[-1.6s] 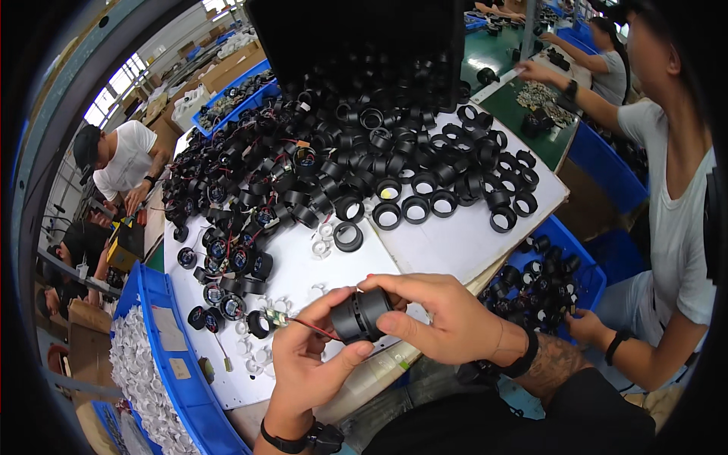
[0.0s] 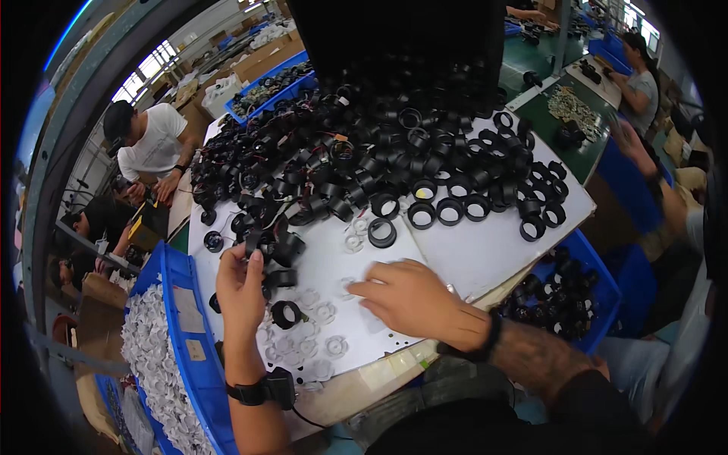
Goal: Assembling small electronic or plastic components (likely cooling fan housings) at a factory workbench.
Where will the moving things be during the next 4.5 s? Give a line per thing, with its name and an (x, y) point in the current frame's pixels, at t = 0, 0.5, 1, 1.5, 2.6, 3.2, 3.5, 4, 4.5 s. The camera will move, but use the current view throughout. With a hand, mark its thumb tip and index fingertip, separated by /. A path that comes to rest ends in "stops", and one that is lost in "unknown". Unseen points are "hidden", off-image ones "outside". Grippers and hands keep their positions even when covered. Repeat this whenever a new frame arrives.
black wired housing: (257, 245) (330, 285) (344, 286) (304, 309) (319, 297) (329, 297) (347, 304) (548, 309) hidden
white plastic insert: hidden (365, 261) (362, 274) (316, 300) (318, 290) (330, 294) hidden hidden hidden
black ring cover: (381, 233) (381, 233) (381, 233) (379, 233) (400, 265) (389, 290) (375, 299) (554, 307) hidden
left hand: (254, 256)/(252, 256) (338, 302)/(311, 264) (367, 303)/(331, 260) (314, 319)/(298, 286) (274, 303)/(307, 273) (293, 305)/(318, 263) (342, 320)/(332, 269) (312, 315)/(304, 296) (245, 280)/(236, 258)
right hand: (376, 306)/(371, 298) (357, 271)/(354, 250) (367, 287)/(360, 261) (378, 257)/(378, 253) (410, 289)/(390, 239) (405, 305)/(383, 264) (388, 321)/(375, 278) (537, 321)/(546, 299) (389, 247)/(385, 244)

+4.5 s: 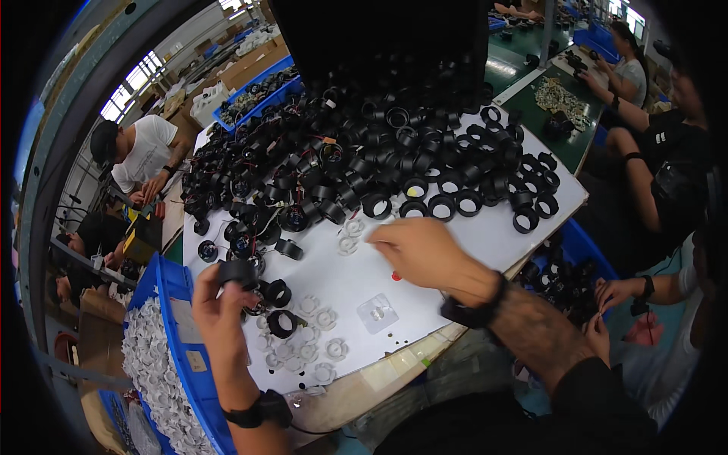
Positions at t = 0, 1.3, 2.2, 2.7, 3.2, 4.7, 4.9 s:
black wired housing: (238, 274) (342, 294) (297, 317) (293, 312) (322, 307) (544, 302) hidden
white plastic insert: (347, 245) (361, 280) (307, 308) (291, 307) (323, 303) hidden hidden
black ring cover: (377, 206) (377, 206) (378, 202) (369, 260) (381, 293) (551, 295) hidden
left hand: (243, 286)/(233, 264) (364, 307)/(326, 270) (284, 312)/(281, 293) (246, 305)/(280, 279) (283, 322)/(311, 278) (323, 344)/(310, 309) (287, 324)/(265, 309)
right hand: (386, 246)/(382, 243) (371, 299)/(359, 271) (383, 222)/(383, 216) (367, 288)/(385, 262) (394, 311)/(371, 275) (549, 313)/(549, 288) (555, 287)/(559, 265)

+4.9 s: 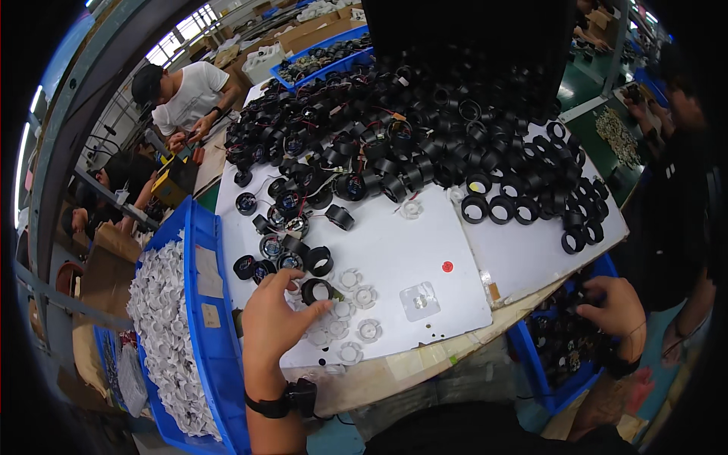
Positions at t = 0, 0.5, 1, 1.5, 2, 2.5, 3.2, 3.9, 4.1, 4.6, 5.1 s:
black wired housing: (290, 264) (261, 263) (344, 285) (368, 281) (362, 276) (329, 284) (329, 282) (320, 299) (332, 297) (375, 316) (374, 286)
white plastic insert: hidden hidden (371, 275) (387, 264) (379, 262) (342, 271) (347, 279) (334, 284) (338, 285) (375, 310) (371, 279)
black wired housing: hidden hidden hidden hidden hidden hidden hidden (405, 179) (424, 182) (382, 213) (382, 213)
left hand: (315, 298)/(294, 279) (279, 266)/(258, 252) (369, 309)/(336, 261) (389, 303)/(352, 253) (383, 295)/(348, 251) (348, 296)/(322, 259) (339, 298)/(321, 262) (323, 322)/(313, 273) (312, 303)/(327, 273) (345, 308)/(366, 298) (344, 293)/(356, 259)
right hand: (580, 309)/(587, 288) (366, 304)/(372, 290) (383, 294)/(363, 261) (395, 285)/(390, 248) (390, 286)/(382, 252) (359, 293)/(349, 263) (366, 303)/(350, 268) (415, 189)/(402, 169) (423, 204)/(419, 175) (497, 166)/(484, 155) (479, 199)/(488, 199)

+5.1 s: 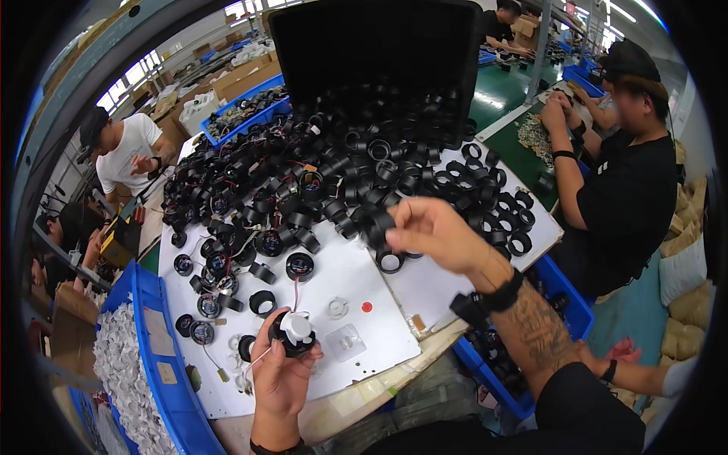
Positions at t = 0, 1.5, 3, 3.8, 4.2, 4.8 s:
black wired housing: (299, 266) (299, 266) (301, 265) (290, 350) (284, 349) (272, 352)
white plastic insert: (337, 307) hidden hidden (316, 315) (303, 329) (304, 331)
left hand: (272, 341)/(283, 309) (358, 343)/(350, 313) (316, 274)/(295, 253) (315, 362)/(270, 318) (310, 362)/(274, 322) (309, 364)/(264, 325)
right hand: (388, 241)/(398, 239) (505, 249)/(523, 227) (364, 238)/(368, 236) (324, 334)/(316, 314) (317, 355)/(309, 332) (310, 350)/(304, 327)

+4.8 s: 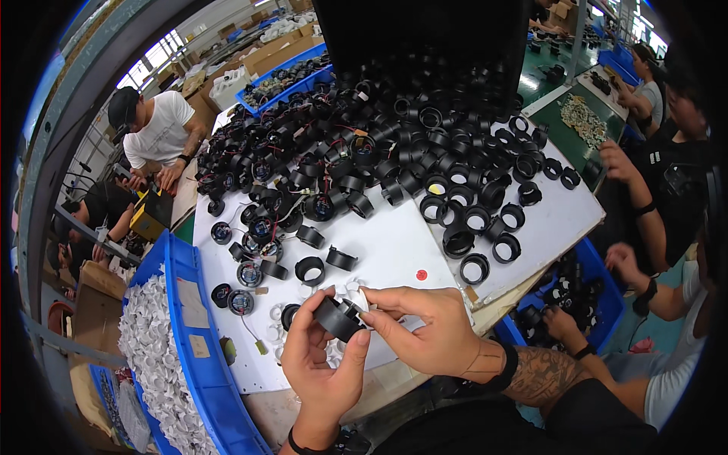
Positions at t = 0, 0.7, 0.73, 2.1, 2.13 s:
black wired housing: (338, 318) (332, 324) (332, 328) (333, 356) (321, 354)
white plastic insert: (356, 299) (346, 318) (347, 323) (334, 359) (320, 354)
left hand: (366, 333)/(319, 292) (349, 340)/(319, 300) (346, 345)/(321, 304) (300, 337)/(317, 293) (278, 325)/(315, 294)
right hand: (370, 318)/(365, 293) (365, 335)/(357, 317) (366, 343)/(357, 326) (380, 325)/(362, 285) (384, 326)/(368, 277)

